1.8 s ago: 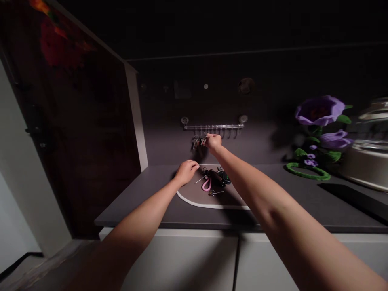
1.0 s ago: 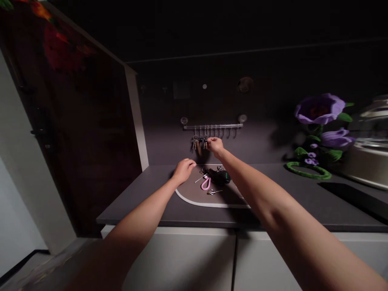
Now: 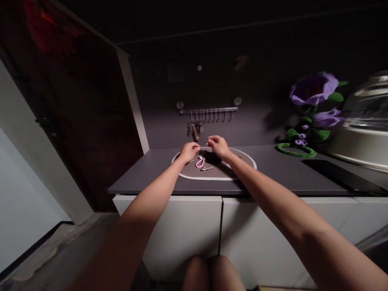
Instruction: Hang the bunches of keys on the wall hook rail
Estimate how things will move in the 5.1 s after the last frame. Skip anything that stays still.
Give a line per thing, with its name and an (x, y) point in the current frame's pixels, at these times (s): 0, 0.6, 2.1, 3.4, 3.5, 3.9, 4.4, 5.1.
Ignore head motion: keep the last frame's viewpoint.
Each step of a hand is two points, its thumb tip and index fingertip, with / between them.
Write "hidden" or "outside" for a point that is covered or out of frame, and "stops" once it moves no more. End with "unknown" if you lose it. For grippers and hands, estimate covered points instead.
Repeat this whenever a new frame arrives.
keys with pink loop: (200, 162) (200, 162) (200, 153) (204, 150) (205, 150) (206, 140) (207, 127) (207, 131)
left hand: (199, 148)/(201, 149) (200, 156)/(201, 157) (199, 142)/(197, 144) (201, 145)/(201, 147) (199, 144)/(200, 148) (195, 145)/(197, 149) stops
right hand: (208, 140)/(207, 139) (205, 152)/(202, 151) (201, 148)/(202, 148) (207, 140)/(207, 141) (207, 139)/(207, 141) (207, 129)/(208, 131) (209, 117)/(208, 119) (208, 122)/(206, 124)

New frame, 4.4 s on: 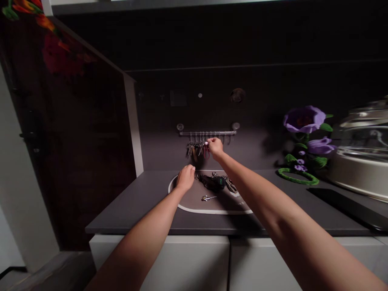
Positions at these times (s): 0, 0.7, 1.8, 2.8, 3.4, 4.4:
left hand: (193, 168)/(195, 172) (192, 168)/(194, 172) (195, 178)/(197, 177) (193, 180)/(193, 181) (192, 182)/(192, 184) (198, 172)/(195, 175)
right hand: (208, 140)/(206, 142) (207, 144)/(205, 146) (205, 173)/(204, 175) (204, 175)/(203, 177) (204, 177)/(203, 177) (203, 180)/(201, 177)

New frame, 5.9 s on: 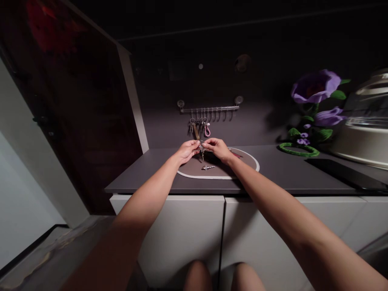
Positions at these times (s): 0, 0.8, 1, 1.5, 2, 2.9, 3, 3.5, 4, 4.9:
keys with dark fob: (201, 151) (207, 149) (211, 147) (216, 129) (211, 126) (209, 131) stops
black-headed keys: hidden hidden hidden hidden hidden hidden hidden (215, 160) (215, 160) (206, 153)
left hand: (202, 142)/(200, 144) (205, 144)/(202, 145) (203, 145)/(202, 147) (204, 148)/(205, 150) (204, 148)/(205, 151) (206, 149)/(206, 151) (207, 150)/(207, 152) (211, 159)/(213, 159) (212, 160)/(213, 160) (205, 146)/(206, 149)
right hand: (203, 145)/(204, 145) (208, 139)/(210, 141) (213, 134)/(213, 137) (215, 116)/(216, 122) (211, 115)/(212, 119) unknown

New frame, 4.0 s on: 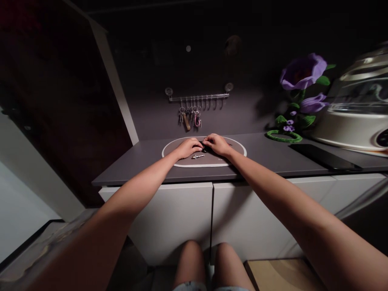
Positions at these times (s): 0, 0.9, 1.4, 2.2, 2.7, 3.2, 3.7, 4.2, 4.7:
black-headed keys: (204, 149) (195, 142) (198, 140) (203, 139) (206, 127) (204, 111) (203, 109) (203, 114) (202, 113)
left hand: (202, 149)/(203, 149) (195, 135)/(196, 138) (196, 135)/(196, 138) (197, 140)/(198, 143) stops
right hand: (203, 142)/(203, 144) (200, 140)/(200, 140) (202, 138)/(202, 140) (206, 134)/(206, 135) (208, 124)/(209, 127) (205, 105)/(205, 108) (205, 104)/(203, 107) (206, 108)/(204, 110) unknown

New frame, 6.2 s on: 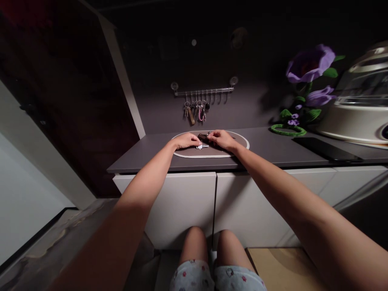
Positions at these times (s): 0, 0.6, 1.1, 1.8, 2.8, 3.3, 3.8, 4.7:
long silver key on ring: (201, 146) (200, 137) (200, 137) (206, 131) (216, 105) (215, 104) (214, 105) (212, 106)
left hand: (202, 144)/(200, 147) (201, 135)/(199, 138) (202, 135)/(201, 137) (203, 134)/(203, 136) (200, 130)/(200, 135) stops
right hand: (207, 137)/(209, 140) (205, 137)/(206, 136) (202, 140)/(202, 139) (208, 130)/(208, 131) (216, 97)/(215, 99) (215, 96)/(214, 99) unknown

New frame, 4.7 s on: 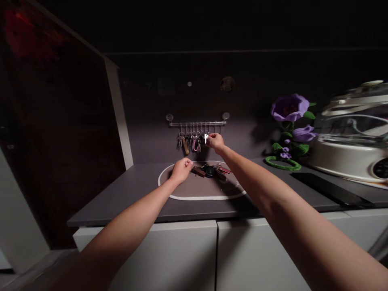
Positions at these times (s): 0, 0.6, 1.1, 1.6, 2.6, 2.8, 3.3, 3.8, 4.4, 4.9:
keys with brown leather strap: (200, 171) (200, 171) (200, 171) (200, 171) (197, 169) (197, 168) (197, 168) (201, 162) (213, 159) (214, 147)
left hand: (192, 162)/(192, 166) (193, 165)/(195, 166) (197, 163)/(198, 164) (198, 169)/(198, 173) (195, 159)/(195, 158) (194, 157)/(195, 157) (196, 157)/(196, 156) (196, 154)/(196, 154) (207, 163)/(209, 159) (202, 161)/(204, 163)
right hand: (207, 137)/(208, 136) (209, 146)/(208, 144) (210, 163)/(206, 162) (210, 164)/(206, 163) (207, 162)/(204, 159) (206, 161)/(203, 160) (204, 162)/(203, 162) (209, 156)/(209, 157) (217, 148)/(215, 151) (216, 129)/(215, 133)

